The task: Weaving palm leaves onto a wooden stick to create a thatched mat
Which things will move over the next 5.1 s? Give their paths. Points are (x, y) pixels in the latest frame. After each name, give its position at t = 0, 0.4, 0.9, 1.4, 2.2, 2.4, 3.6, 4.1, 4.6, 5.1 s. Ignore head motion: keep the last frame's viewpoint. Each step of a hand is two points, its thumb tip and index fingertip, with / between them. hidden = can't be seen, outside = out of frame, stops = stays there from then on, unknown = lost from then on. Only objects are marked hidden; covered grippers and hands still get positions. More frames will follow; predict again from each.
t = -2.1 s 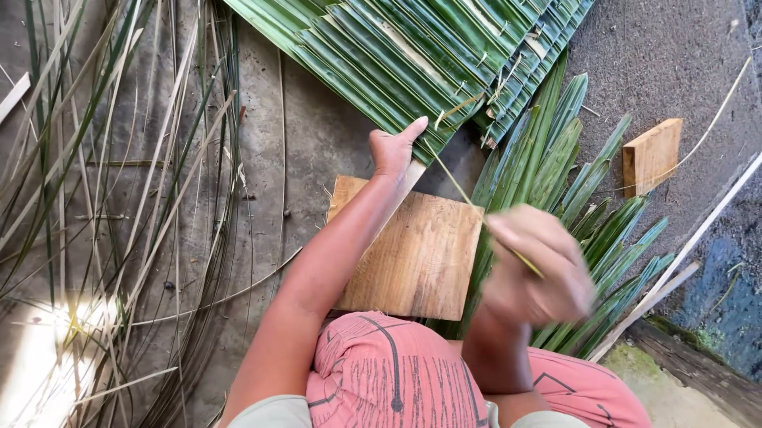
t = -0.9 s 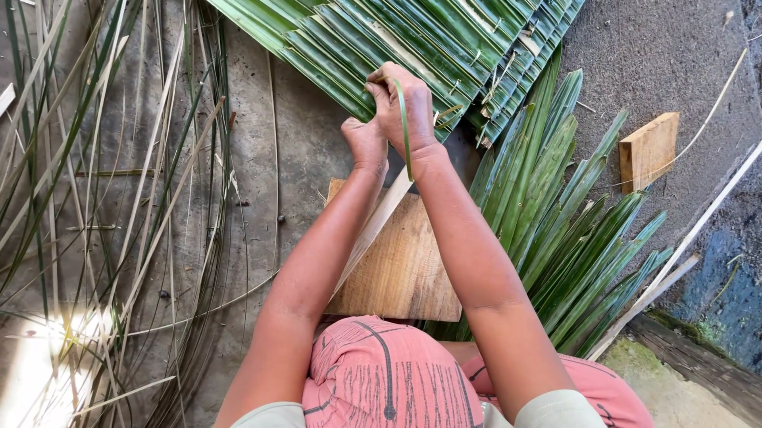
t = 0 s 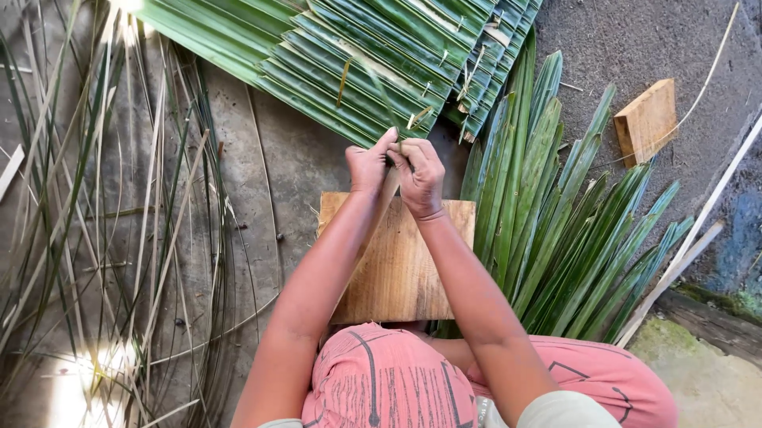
thatched palm-leaf panel on a wooden stick: (351, 62) (365, 65) (375, 64) (380, 73) (615, 39) (689, 65) (595, 33) (619, 93) stops
thin green stitching strip: (379, 89) (382, 123) (450, 68) (428, 129) (626, 153) (671, 159) stops
left hand: (397, 131)/(389, 136) (401, 129)/(391, 139) (402, 131)/(393, 150) (410, 129)/(391, 155) (471, 203)/(468, 205) (479, 227)/(474, 203) (536, 161)/(570, 129) (511, 169)/(555, 134) (624, 243)/(675, 207) (552, 207)/(593, 184)
right hand: (390, 149)/(389, 147) (381, 205)/(379, 200) (402, 151)/(391, 185) (381, 212)/(375, 250) (468, 229)/(482, 215) (487, 236)/(488, 226) (441, 185)/(442, 163) (468, 195)/(469, 178) (649, 181)/(667, 163) (477, 199)/(479, 194)

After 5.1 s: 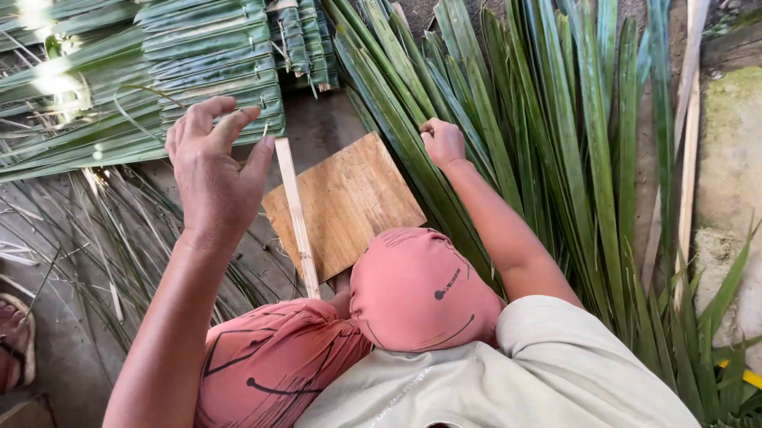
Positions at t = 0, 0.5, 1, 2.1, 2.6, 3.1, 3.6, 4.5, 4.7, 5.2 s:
long dark green palm leaf: hidden hidden (429, 136) (419, 191) (387, 122) stops
long bluish-green palm leaf: hidden hidden hidden hidden (433, 92) (449, 81) (161, 111) (320, 146) (316, 142) (314, 141)
left hand: (270, 143)/(259, 115) (272, 145)/(265, 119) (272, 147)/(267, 126) (263, 150)/(258, 130) (265, 145)/(263, 123) (273, 137)/(270, 118) (171, 79)/(194, 64) (278, 138)/(287, 152) (284, 144)/(290, 161) (297, 135)/(302, 146)
right hand: (423, 135)/(422, 130) (403, 150)/(417, 131) (430, 132)/(432, 129) (408, 184)/(402, 184) (429, 107)/(437, 93) (446, 50)/(444, 53) (242, 64)/(235, 66) (340, 150)/(357, 143) (336, 147)/(345, 138) (323, 146)/(324, 136)

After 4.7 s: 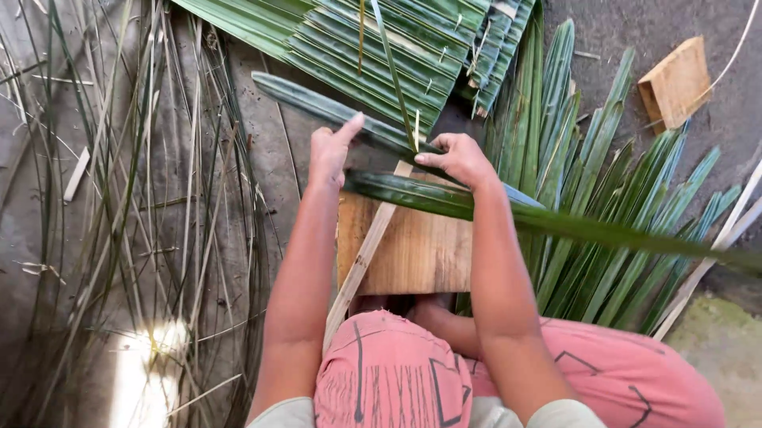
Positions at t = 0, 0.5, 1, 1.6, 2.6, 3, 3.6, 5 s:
long bluish-green palm leaf: (395, 139) (400, 141) (397, 140) (411, 144) (395, 141) (384, 136) (329, 104) (321, 108)
left hand: (361, 117)/(346, 131) (386, 122)/(376, 131) (391, 124)/(385, 130) (392, 128)/(384, 131) (388, 123)/(378, 135) (360, 110)/(369, 128) (325, 106)/(324, 125) (373, 124)/(366, 143)
right hand: (418, 162)/(428, 157) (412, 158)/(416, 146) (417, 152)/(420, 140) (425, 146)/(426, 141) (401, 131)/(403, 138) (397, 131)/(397, 135) (393, 131)/(395, 134) (405, 145)/(400, 154)

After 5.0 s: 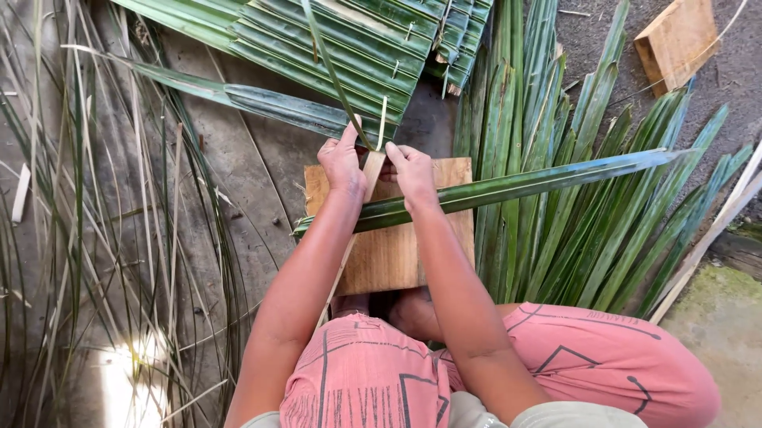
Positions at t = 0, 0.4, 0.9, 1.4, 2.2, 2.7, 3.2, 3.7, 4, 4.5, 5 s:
thatched palm-leaf panel on a wooden stick: (339, 50) (339, 50) (344, 55) (348, 40) (350, 41) (346, 65) (334, 58) stops
long dark green palm leaf: (486, 191) (486, 191) (486, 191) (486, 191) (486, 191) (486, 191) (452, 197) (407, 174) (409, 168) stops
long bluish-green palm leaf: (292, 111) (296, 104) (297, 90) (300, 85) (302, 89) (306, 91) (293, 90) stops
left hand: (353, 121)/(347, 142) (362, 114)/(351, 138) (365, 107)/(354, 130) (368, 104)/(358, 127) (372, 100)/(362, 111) (375, 100)/(357, 114) (207, 121)/(212, 127) (329, 134)/(328, 148) (326, 122)/(323, 135) (331, 122)/(327, 136) (368, 138)/(360, 141)
right hand: (387, 143)/(384, 153) (398, 130)/(390, 138) (397, 129)/(389, 138) (395, 130)/(391, 139) (394, 125)/(391, 141) (437, 172)/(445, 157) (418, 205)/(412, 193) (372, 167)/(381, 157) (388, 159)/(398, 150) stops

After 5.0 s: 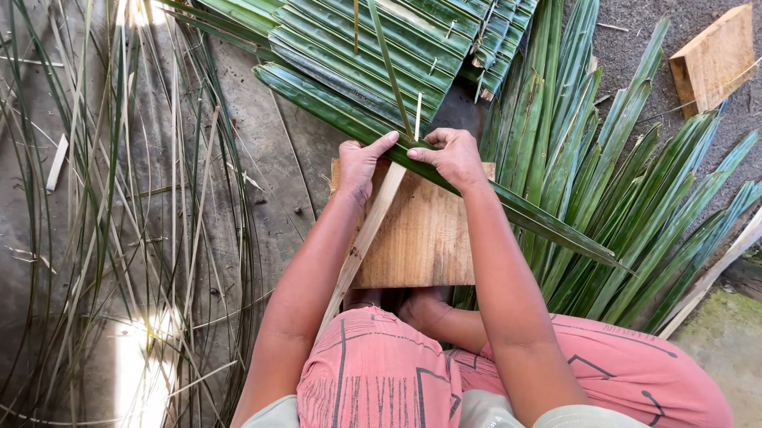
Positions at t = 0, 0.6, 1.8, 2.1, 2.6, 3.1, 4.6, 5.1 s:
long dark green palm leaf: (431, 166) (432, 162) (413, 152) (400, 149) (318, 111) (319, 107) (315, 109) (317, 113)
left hand: (395, 134)/(386, 137) (397, 136)/(390, 137) (391, 132)/(383, 140) (384, 136)/(398, 151) (189, 98)/(204, 73) (336, 105)/(342, 126) (395, 124)/(380, 123) (395, 125)/(380, 124)
right hand: (411, 155)/(421, 146) (433, 164)/(436, 157) (396, 145)/(403, 148) (395, 141)/(400, 142) (399, 146)/(404, 144) (395, 143)/(401, 141) (405, 126)/(408, 126) (422, 133)/(419, 132)

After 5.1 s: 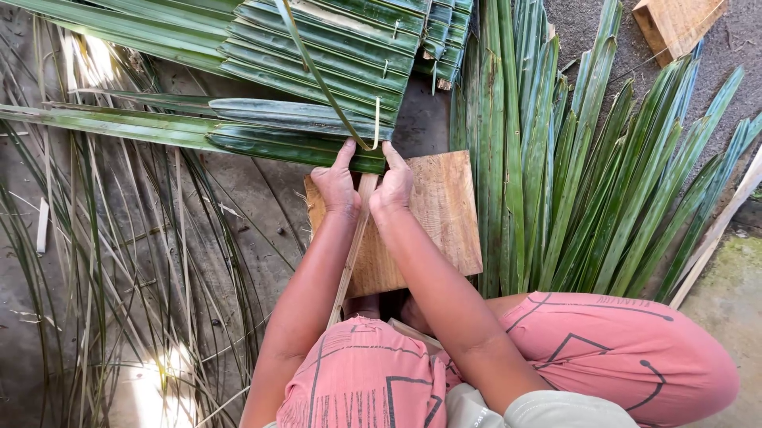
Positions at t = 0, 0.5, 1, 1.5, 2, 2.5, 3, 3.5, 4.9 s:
thatched palm-leaf panel on a wooden stick: (324, 57) (324, 57) (324, 57) (324, 57) (324, 57) (324, 53) (319, 52) (317, 56) (285, 45)
thin green stitching strip: (314, 74) (314, 74) (314, 74) (314, 74) (314, 74) (321, 67) (313, 66) (330, 60) (330, 33)
long dark green palm leaf: (274, 144) (275, 142) (274, 136) (275, 130) (274, 131) (267, 129) (262, 129) (261, 128) (246, 122)
long bluish-green palm leaf: (283, 115) (283, 115) (283, 115) (283, 115) (283, 115) (276, 109) (271, 114) (268, 107) (248, 104)
left hand: (354, 139)/(341, 140) (352, 145)/(339, 144) (357, 140)/(342, 139) (363, 135)/(345, 139) (359, 129)/(346, 139) (359, 128)/(348, 136) (355, 122)/(346, 130) (350, 119)/(337, 124) (338, 120)/(330, 117)
right hand: (385, 140)/(382, 140) (383, 159)/(375, 161) (385, 154)/(375, 160) (389, 146)/(377, 156) (386, 144)/(382, 146) (354, 122)/(368, 125) (349, 117)/(370, 126) (371, 108)/(372, 107) (279, 73)/(276, 55)

